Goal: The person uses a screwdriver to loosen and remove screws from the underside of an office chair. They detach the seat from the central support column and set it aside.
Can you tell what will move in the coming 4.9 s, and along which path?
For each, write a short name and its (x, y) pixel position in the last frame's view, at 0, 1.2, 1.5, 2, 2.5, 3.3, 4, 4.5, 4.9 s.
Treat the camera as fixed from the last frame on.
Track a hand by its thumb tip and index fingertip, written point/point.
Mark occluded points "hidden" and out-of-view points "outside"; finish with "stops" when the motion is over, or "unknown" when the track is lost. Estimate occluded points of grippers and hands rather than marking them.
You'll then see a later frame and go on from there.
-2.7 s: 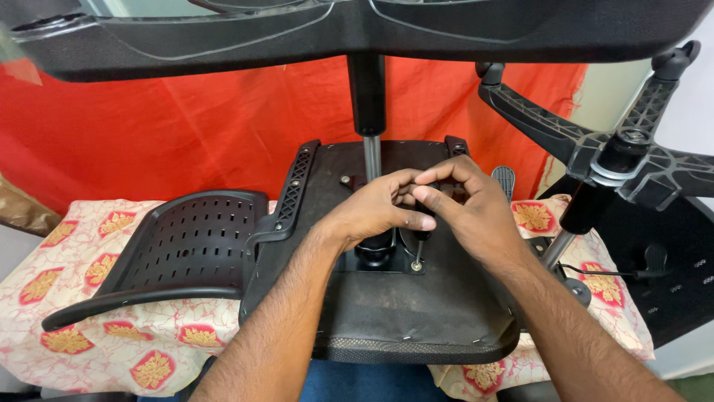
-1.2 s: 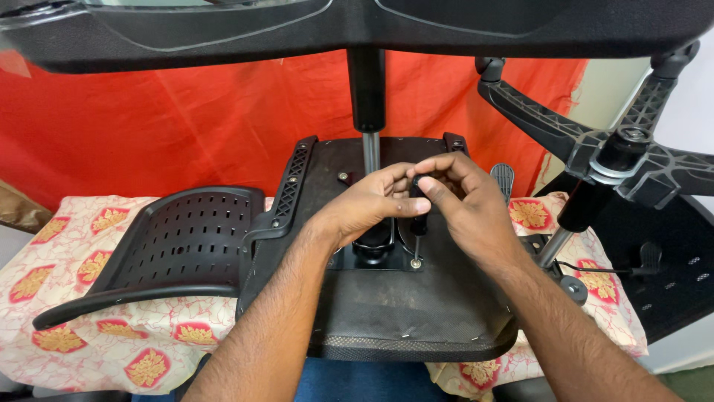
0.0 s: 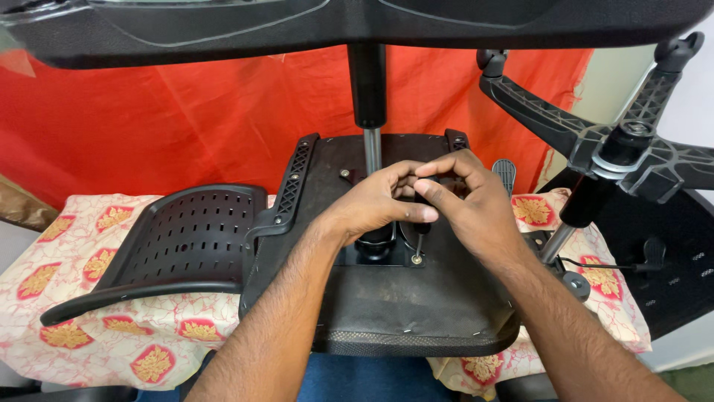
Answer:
left hand: (432, 216)/(437, 177) (434, 220)/(438, 184) (426, 206)/(437, 168) (421, 208)/(435, 174) (427, 211)/(436, 165) (426, 206)/(433, 174) (425, 212)/(433, 177) (419, 204)/(434, 170) (425, 201)/(438, 171)

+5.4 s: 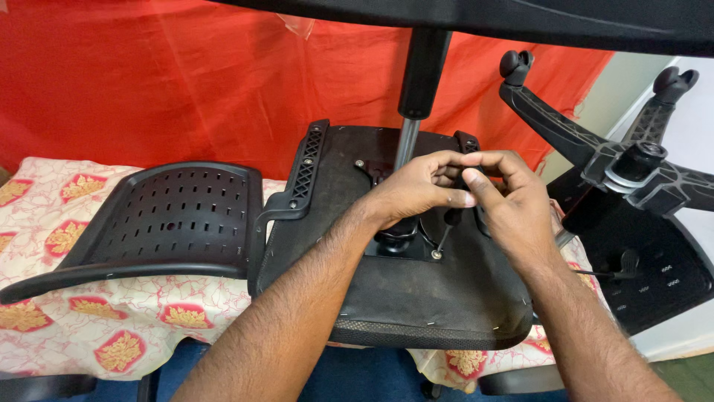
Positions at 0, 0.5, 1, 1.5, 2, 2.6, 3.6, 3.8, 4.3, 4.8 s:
left hand: (468, 200)/(471, 168) (464, 204)/(470, 170) (459, 194)/(468, 166) (459, 192)/(469, 163) (463, 184)/(470, 160) (462, 196)/(477, 167) (466, 194)/(478, 168) (466, 194)/(478, 165) (465, 193)/(480, 166) (463, 199)/(478, 167)

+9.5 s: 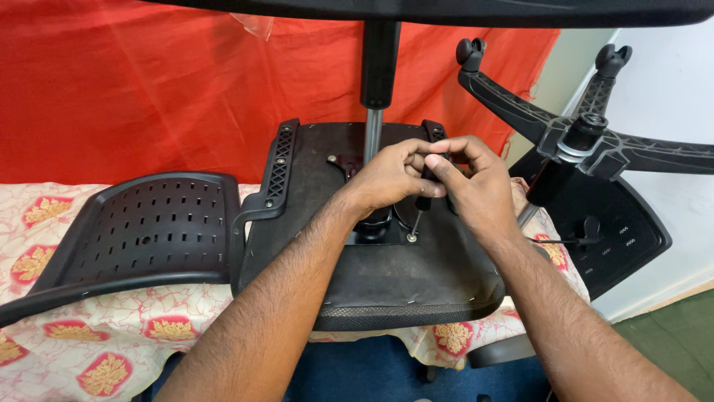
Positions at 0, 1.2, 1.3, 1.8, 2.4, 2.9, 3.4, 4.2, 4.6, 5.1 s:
right hand: (432, 161)/(434, 151) (442, 164)/(440, 156) (449, 160)/(446, 147) (450, 158)/(446, 151) (444, 158)/(440, 150) (448, 158)/(441, 150) (440, 160)/(440, 152) (441, 155)/(431, 149) (439, 164)/(440, 156) (433, 165)/(435, 158)

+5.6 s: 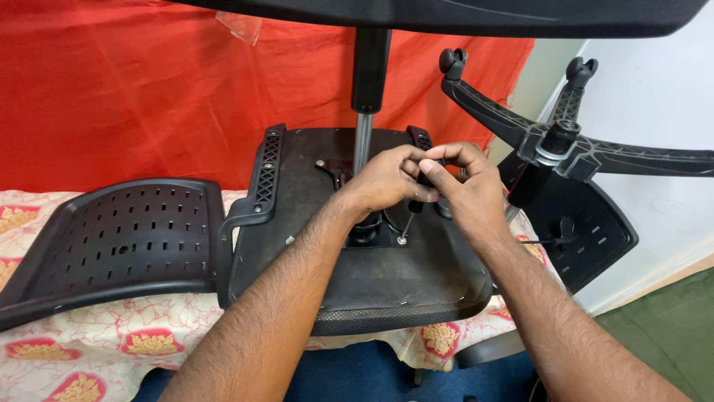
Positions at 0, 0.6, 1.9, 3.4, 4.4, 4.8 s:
left hand: (430, 199)/(431, 166) (433, 193)/(435, 162) (430, 180)/(430, 154) (432, 200)/(429, 173) (429, 194)/(433, 164) (432, 191)/(433, 160)

